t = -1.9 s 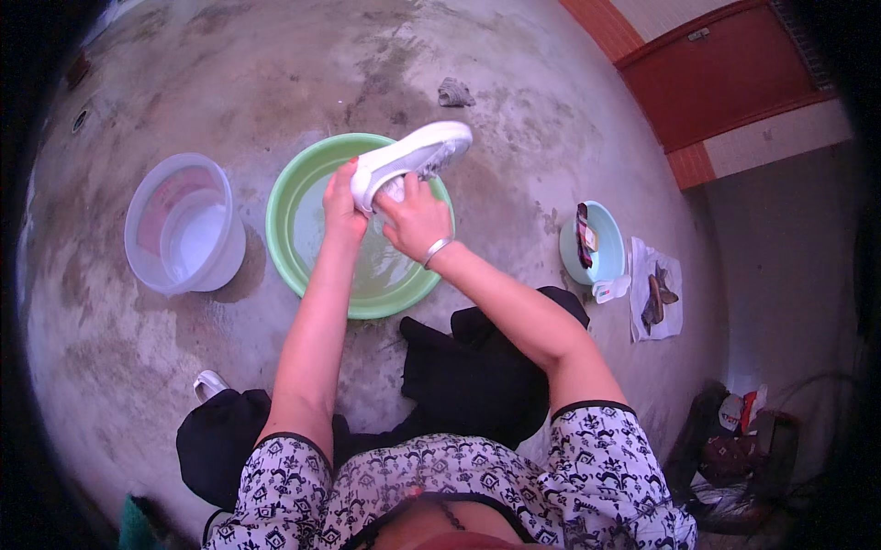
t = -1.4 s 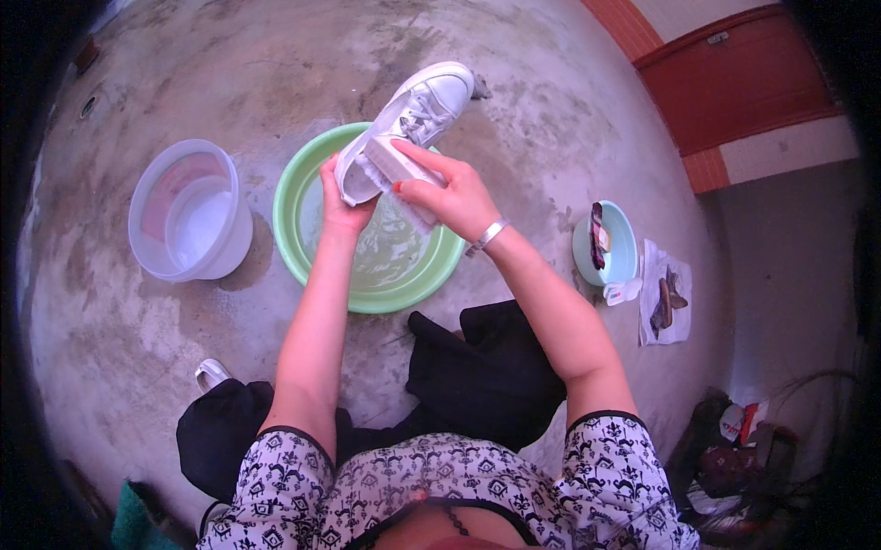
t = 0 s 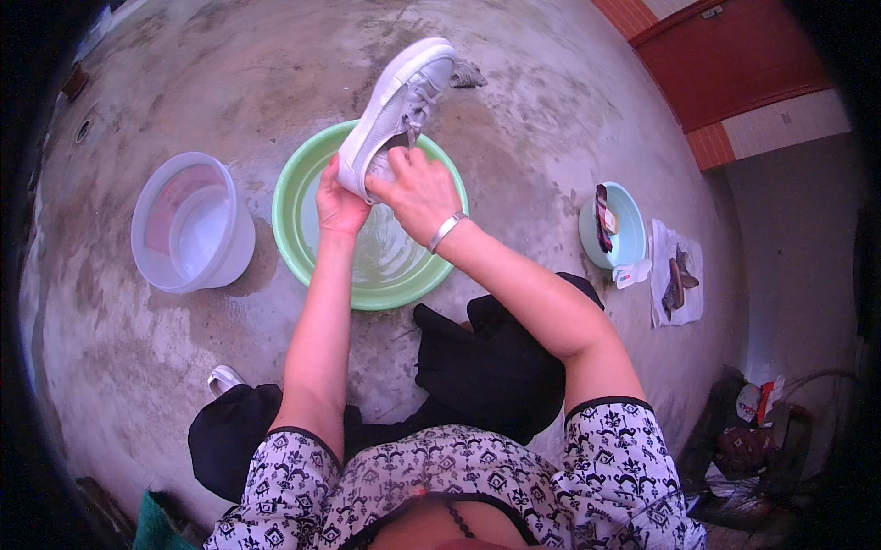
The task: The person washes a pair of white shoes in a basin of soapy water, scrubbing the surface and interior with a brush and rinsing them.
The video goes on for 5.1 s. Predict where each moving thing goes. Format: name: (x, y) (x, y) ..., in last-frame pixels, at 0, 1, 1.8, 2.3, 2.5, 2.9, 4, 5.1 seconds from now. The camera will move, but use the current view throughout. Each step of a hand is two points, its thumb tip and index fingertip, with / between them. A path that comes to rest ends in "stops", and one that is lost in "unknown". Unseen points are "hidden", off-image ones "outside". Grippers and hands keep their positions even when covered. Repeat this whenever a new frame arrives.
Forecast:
white sneaker: (395, 110) (370, 138) (370, 114) (387, 136) (397, 155) (393, 171) (340, 209) (240, 256)
white scrubbing brush: (384, 168) (374, 216) (367, 182) (371, 215) (385, 201) (402, 220) (367, 220) (292, 253)
left hand: (325, 158)/(350, 144) (321, 163)/(352, 150) (322, 158)/(344, 149) (335, 168)/(357, 163) (342, 182)/(359, 181) (366, 177)/(398, 182) (335, 205)/(346, 220) (222, 278)/(255, 262)
right hand: (393, 192)/(373, 178) (365, 213)/(362, 196) (362, 218)/(356, 178) (366, 215)/(360, 205) (391, 235)/(378, 210) (425, 251)/(401, 234) (379, 235)/(354, 213) (323, 262)/(276, 248)

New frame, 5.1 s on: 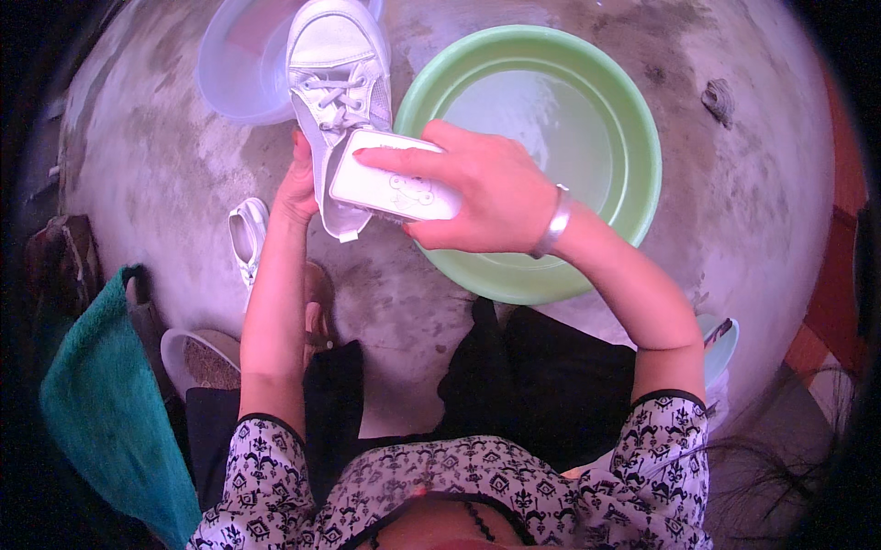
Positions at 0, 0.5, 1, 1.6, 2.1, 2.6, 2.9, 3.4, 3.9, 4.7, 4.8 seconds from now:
white sneaker: (337, 110) (350, 99) (372, 136) (384, 148) (387, 150) (382, 163) (365, 163) (404, 168) (423, 172) (424, 183) (428, 182)
white scrubbing brush: (395, 179) (384, 192) (390, 206) (394, 210) (418, 185) (389, 242) (389, 214) (381, 228) (410, 231) (458, 197) (464, 191)
left hand: (291, 134)/(356, 124) (300, 146)/(350, 116) (355, 138)/(366, 137) (363, 139)/(390, 134) (363, 144)/(384, 135) (351, 148)/(385, 149) (322, 166)/(386, 169) (333, 160)/(374, 156) (358, 215)/(380, 182) (403, 197)/(396, 181) (409, 187)/(404, 168)
right hand: (431, 218)/(375, 159) (395, 222)/(373, 168) (409, 242)/(372, 205) (421, 252)/(391, 206) (413, 235)/(399, 180) (394, 282)/(372, 230) (372, 215)/(363, 175) (391, 268)/(379, 209) (434, 272)/(416, 195) (450, 216)/(445, 201) (459, 213)/(452, 197)

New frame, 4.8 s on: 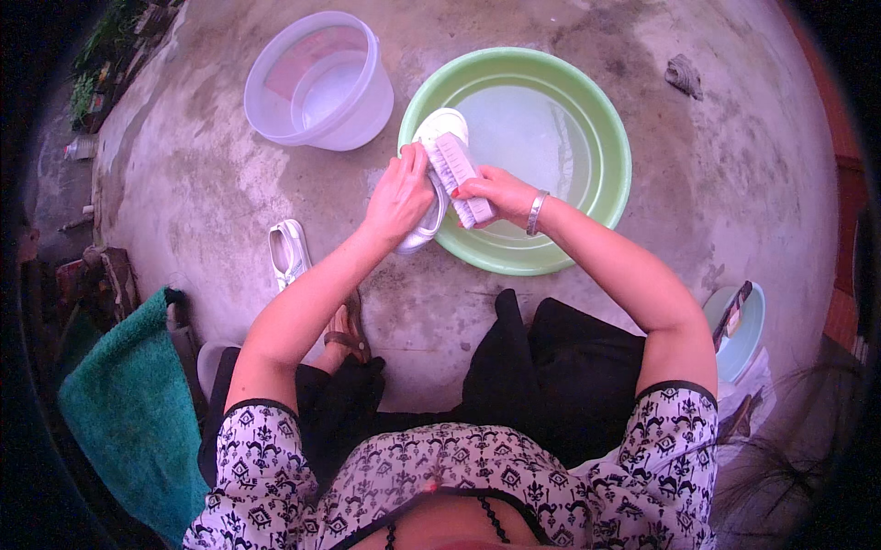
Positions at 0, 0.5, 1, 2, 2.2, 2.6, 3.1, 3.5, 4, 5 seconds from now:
white sneaker: (431, 179) (434, 175) (404, 161) (408, 142) (407, 151) (342, 106) (250, 189) (277, 194) (278, 223) (299, 217)
white scrubbing brush: (460, 180) (469, 163) (464, 166) (431, 182) (441, 170) (382, 127) hidden hidden hidden hidden
left hand: (417, 186)/(412, 173) (416, 171)/(415, 164) (393, 146)/(388, 143) (419, 155)/(412, 152) (368, 136)/(358, 131) (324, 74)/(367, 70) (233, 150)/(269, 153) (245, 175)/(283, 179) (257, 186)/(288, 189) (261, 168)/(305, 163)
right hand: (456, 194)/(453, 190) (468, 168)/(457, 171) (485, 170)/(463, 149) (429, 202)/(443, 157) (429, 190)/(451, 145) (387, 175)/(391, 100) (288, 224)/(287, 185) (314, 230)/(314, 217) (307, 238)/(311, 231) (313, 239)/(308, 207)

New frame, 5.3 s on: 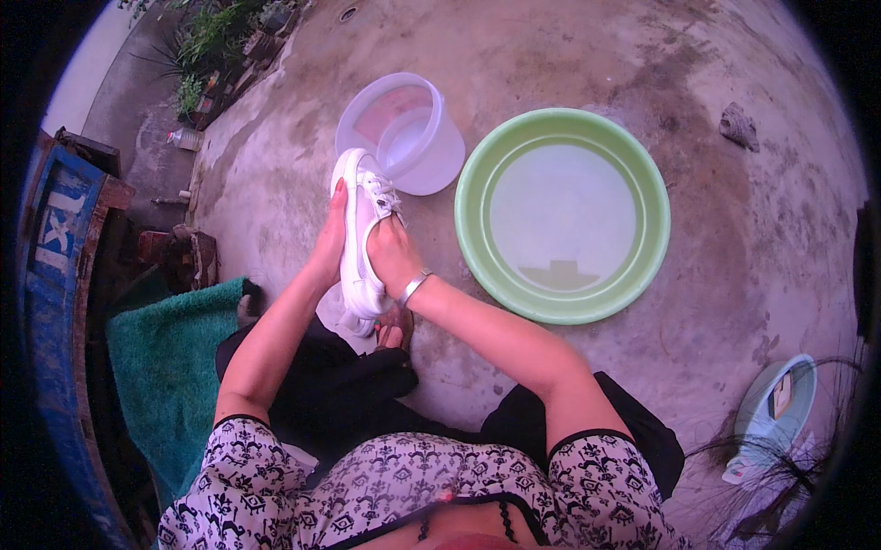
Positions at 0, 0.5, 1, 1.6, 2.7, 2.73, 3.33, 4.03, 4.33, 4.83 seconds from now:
white sneaker: (362, 228) (366, 226) (374, 229) (333, 226) (532, 200) (534, 201) (493, 193) (484, 178) (465, 179) (457, 169)
left hand: (338, 181)/(372, 185) (344, 184)/(370, 189) (363, 183)/(390, 199) (328, 187)/(361, 206) (527, 190)/(534, 201) (527, 191)/(533, 201) (505, 157)/(525, 181) (481, 141)/(504, 160) (464, 143)/(494, 160) (468, 139)/(490, 164)
right hand: (374, 238)/(374, 223) (387, 237)/(383, 217) (391, 240)/(388, 218) (348, 271)/(346, 240) (542, 220)/(545, 204) (543, 221)/(545, 205) (503, 204)/(509, 192) (491, 189)/(498, 171) (484, 194)/(499, 183) (454, 207)/(468, 208)

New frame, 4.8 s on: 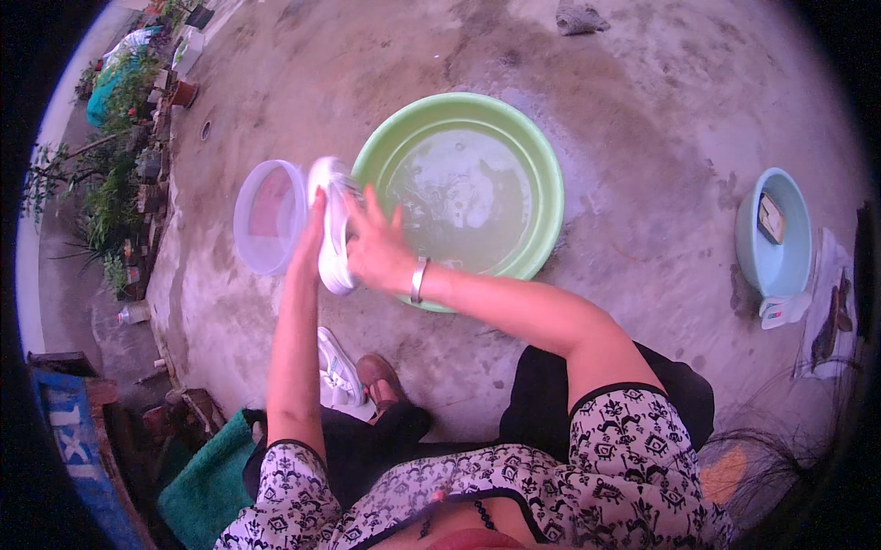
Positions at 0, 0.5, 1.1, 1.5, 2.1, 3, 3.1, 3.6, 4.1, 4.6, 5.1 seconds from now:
white sneaker: (336, 223) (343, 221) (403, 193) (465, 199) (477, 198) (511, 213) (496, 211) (500, 200) (378, 173) (346, 181) (374, 177)
white scrubbing brush: hidden hidden hidden hidden (477, 213) (503, 205) (488, 221) (482, 203) hidden hidden hidden
left hand: (327, 192)/(363, 200) (321, 192)/(351, 189) (373, 170)/(396, 162) (430, 171)/(470, 167) (452, 163)/(501, 166) (475, 169)/(522, 172) (464, 169)/(515, 175) (461, 164)/(502, 161) (336, 161)/(372, 143) (306, 172)/(337, 152) (338, 161)/(377, 145)
right hand: (349, 256)/(363, 249) (366, 222)/(355, 191) (415, 184)/(416, 178) (469, 188)/(474, 174) (485, 231)/(488, 207) (504, 222)/(507, 200) (489, 246)/(494, 223) (480, 229)/(489, 213) (488, 213)/(489, 203) (474, 222)/(476, 216) (473, 196)/(475, 193)

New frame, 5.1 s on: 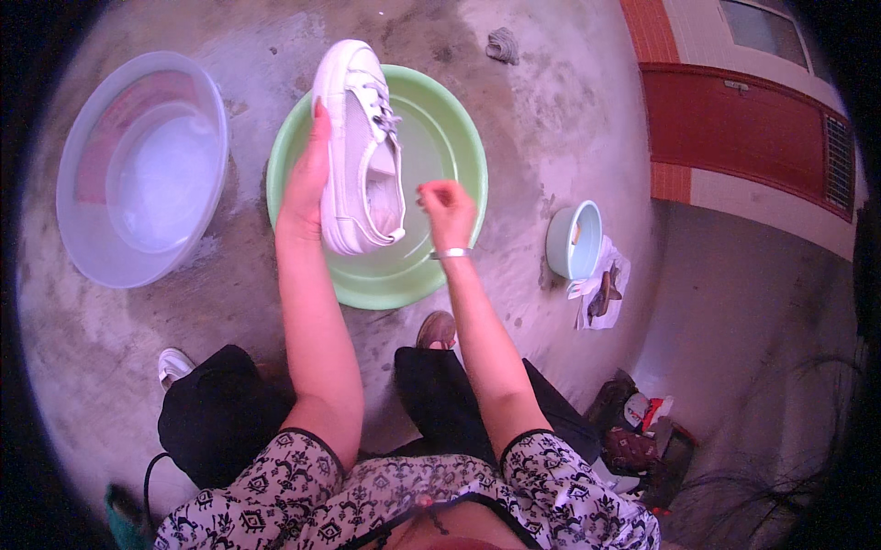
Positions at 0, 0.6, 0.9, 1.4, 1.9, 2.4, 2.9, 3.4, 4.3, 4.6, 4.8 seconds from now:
white sneaker: (359, 147) (406, 177) (404, 175) (407, 166) (407, 173) (415, 175) (431, 185) (410, 178) (416, 174) stops
white scrubbing brush: hidden hidden hidden hidden hidden (428, 214) (433, 208) (437, 204) (551, 209) (547, 207) (555, 209)
left hand: (321, 106)/(362, 104) (411, 142)/(419, 129) (415, 146)/(414, 132) (402, 137)/(418, 130) (402, 135)/(418, 131) (405, 139)/(426, 139) (423, 151)/(433, 149) (406, 145)/(418, 144) (394, 121)/(427, 121) (398, 114)/(434, 117) (400, 114)/(431, 121)
right hand: (418, 191)/(421, 188) (436, 152)/(445, 143) (464, 172)/(465, 161) (442, 194)/(448, 183) (433, 192)/(448, 187) (442, 237)/(447, 193) (453, 207)/(461, 199) (441, 225)/(453, 216) (566, 246)/(556, 241) (562, 250)/(551, 243) (564, 258)/(561, 247)

